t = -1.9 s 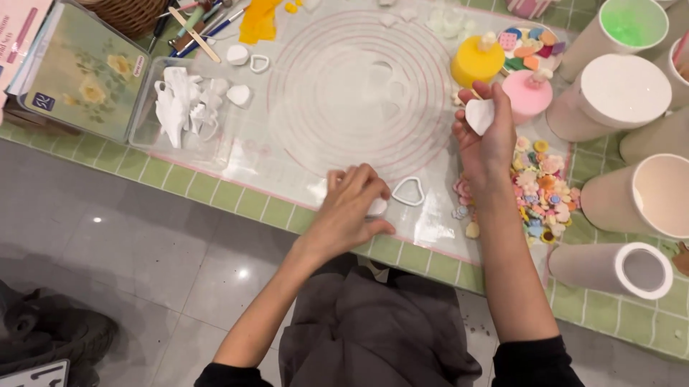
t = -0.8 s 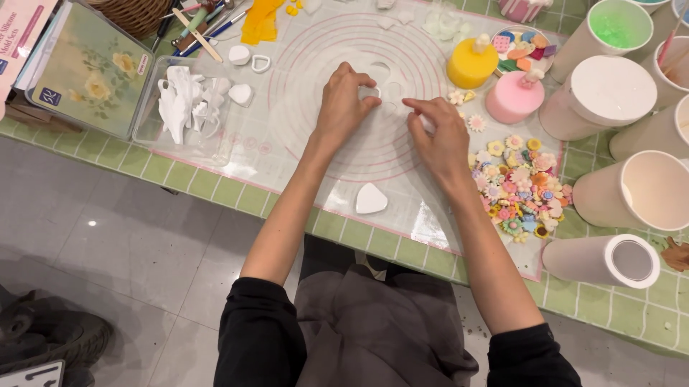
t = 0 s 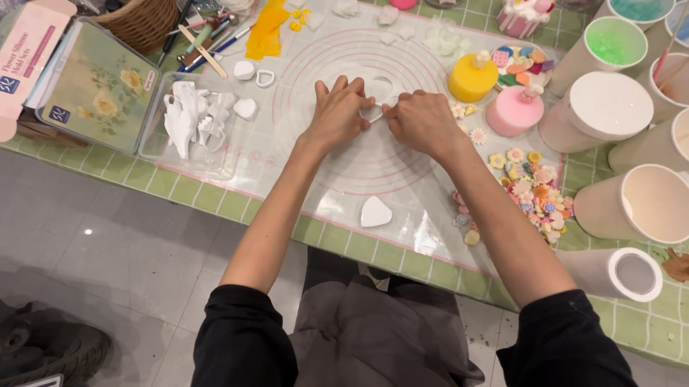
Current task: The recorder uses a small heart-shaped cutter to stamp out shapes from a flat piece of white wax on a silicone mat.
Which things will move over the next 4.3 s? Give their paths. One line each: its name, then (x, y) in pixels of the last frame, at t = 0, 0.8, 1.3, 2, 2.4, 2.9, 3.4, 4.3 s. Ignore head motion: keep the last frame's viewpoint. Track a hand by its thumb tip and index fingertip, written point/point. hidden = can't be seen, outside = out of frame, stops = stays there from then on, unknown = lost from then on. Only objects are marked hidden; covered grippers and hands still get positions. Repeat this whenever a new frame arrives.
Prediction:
white heart-shaped cutter: (374, 112) (371, 109) (377, 109) (360, 107) (363, 113) (359, 105) (374, 107) (380, 108)
white petal mold half: hidden hidden hidden outside outside (507, 152) hidden hidden
left hand: (364, 123)/(373, 104) (355, 119)/(366, 108) (372, 121)/(376, 105) (352, 116)/(367, 106) (362, 117)/(366, 122) (350, 119)/(362, 99) (353, 116)/(368, 90) (355, 127)/(371, 110)
right hand: (389, 112)/(394, 120) (386, 113)/(394, 117) (379, 119)/(385, 105) outside (660, 141)/(653, 125) (478, 136)/(473, 125) (382, 116)/(392, 104) (382, 107)/(396, 103)

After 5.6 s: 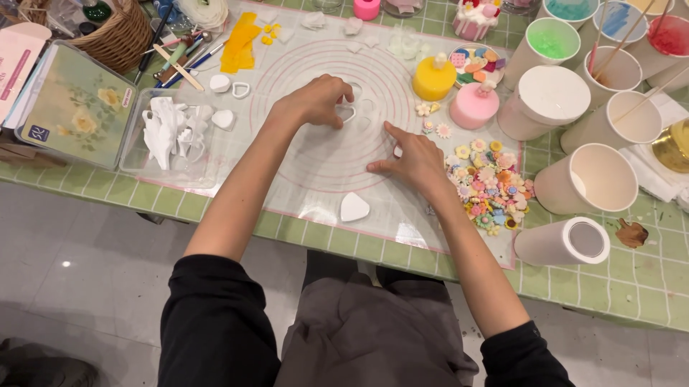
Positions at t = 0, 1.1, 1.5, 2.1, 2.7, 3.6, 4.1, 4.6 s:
white heart-shaped cutter: (344, 112) (331, 58) (388, 92) (388, 98) (387, 100) (391, 91) (374, 90) (383, 155)
white petal mold half: (397, 152) (403, 146) (411, 116) (407, 122) (405, 124) (411, 125) (416, 127) (423, 127)
thin white wax petal: hidden (333, 59) (388, 94) (389, 102) (388, 104) (394, 95) (391, 105) (411, 93)
left hand: (335, 126)/(348, 101) (315, 55)/(317, 42) (371, 85)/(377, 74) (372, 89)/(375, 81) (374, 91)/(376, 81) (389, 99)/(389, 86) (361, 83)/(360, 67) (394, 130)/(395, 133)
right hand: (369, 174)/(388, 124) (376, 146)/(386, 129) (409, 90)/(396, 84) (407, 93)/(394, 94) (406, 95)/(393, 97) (399, 101)/(396, 92) (396, 109)/(390, 114) (419, 99)/(410, 98)

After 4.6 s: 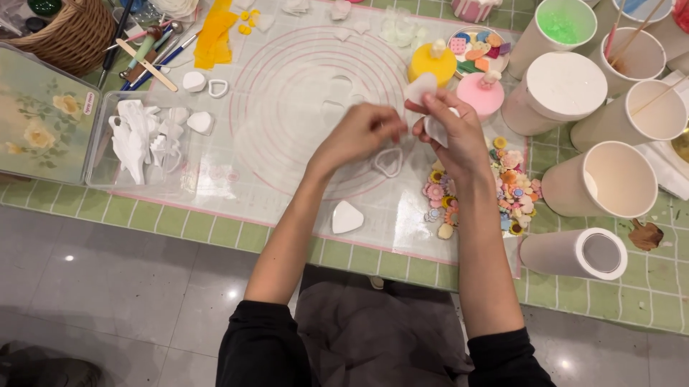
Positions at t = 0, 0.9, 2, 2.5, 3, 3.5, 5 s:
white petal mold half: (435, 129) (417, 128) (407, 117) (402, 109) (405, 108) (400, 115) (420, 102)
white petal mold half: (346, 217) (346, 217) (346, 217) (346, 217) (346, 217) (346, 217) (406, 102)
thin white wax petal: (421, 89) (416, 121) (407, 110) hidden hidden hidden hidden
left hand: (401, 131)/(402, 134) (416, 117)/(404, 118) (402, 110)/(394, 112) (400, 105)/(389, 99) (399, 113)/(402, 90) (390, 112)/(392, 94) (412, 118)/(411, 89)
right hand: (431, 97)/(420, 94) (434, 97)/(413, 108) (428, 93)/(399, 95) (407, 117)/(400, 82) (406, 114)/(403, 83) (408, 112)/(399, 91) (444, 91)/(425, 74)

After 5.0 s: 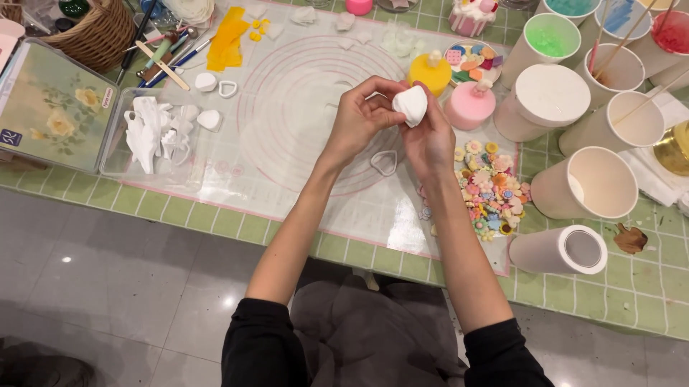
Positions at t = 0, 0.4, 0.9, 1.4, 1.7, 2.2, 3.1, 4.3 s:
white petal mold half: (412, 105) (418, 102) (419, 101) (417, 97) (428, 91) (416, 83) stops
white petal mold half: (399, 104) (397, 94) (407, 103) (411, 102) (419, 100) (413, 96) (410, 103) (405, 99)
left hand: (404, 116)/(403, 91) (405, 104)/(391, 84) (424, 116)/(420, 84) (424, 115)/(426, 68) (420, 107)/(417, 87) (408, 103)/(403, 73) (411, 109)/(404, 97) (411, 105)/(414, 77)
right hand: (434, 95)/(417, 80) (441, 95)/(425, 77) (439, 96)/(422, 76) (438, 93)/(423, 76) (443, 94)/(436, 71) (415, 104)/(423, 76) (418, 106)/(421, 93) (414, 105)/(418, 77)

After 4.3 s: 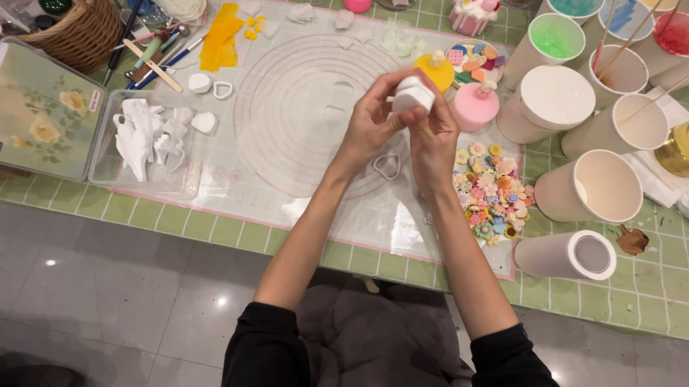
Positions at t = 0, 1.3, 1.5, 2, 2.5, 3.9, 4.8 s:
white petal mold half: (417, 90) (410, 96) (414, 100) (416, 102) (408, 86) (419, 94) (409, 127)
white petal mold half: (408, 102) (408, 107) (412, 110) (413, 110) (403, 98) (407, 104) (369, 120)
left hand: (416, 108)/(417, 79) (413, 116)/(412, 92) (422, 124)/(417, 100) (409, 113)/(411, 103) (406, 103)/(408, 85) (402, 102)/(378, 65) (402, 122)/(411, 103)
right hand: (417, 108)/(421, 78) (424, 111)/(418, 77) (430, 106)/(420, 90) (440, 102)/(426, 97) (415, 106)/(416, 81) (425, 108)/(420, 77) (432, 110)/(404, 111)

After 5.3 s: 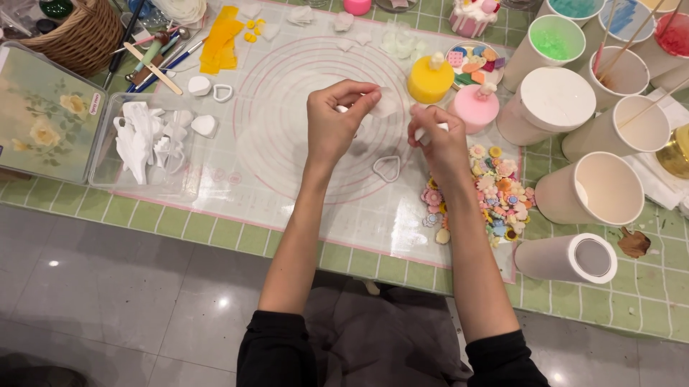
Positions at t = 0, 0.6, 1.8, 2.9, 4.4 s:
white petal mold half: (342, 109) (348, 112) (354, 116) hidden (334, 95)
thin white wax petal: (388, 104) (383, 108) (382, 120) (392, 116) (376, 96)
left hand: (375, 94)/(376, 92) (382, 97)/(380, 106) (383, 105)/(375, 119) (378, 90)/(381, 105) (367, 89)/(365, 93)
right hand: (418, 110)/(415, 126) (394, 123)/(397, 107) (385, 130)/(394, 124) (399, 118)/(392, 122) (408, 109)/(395, 112)

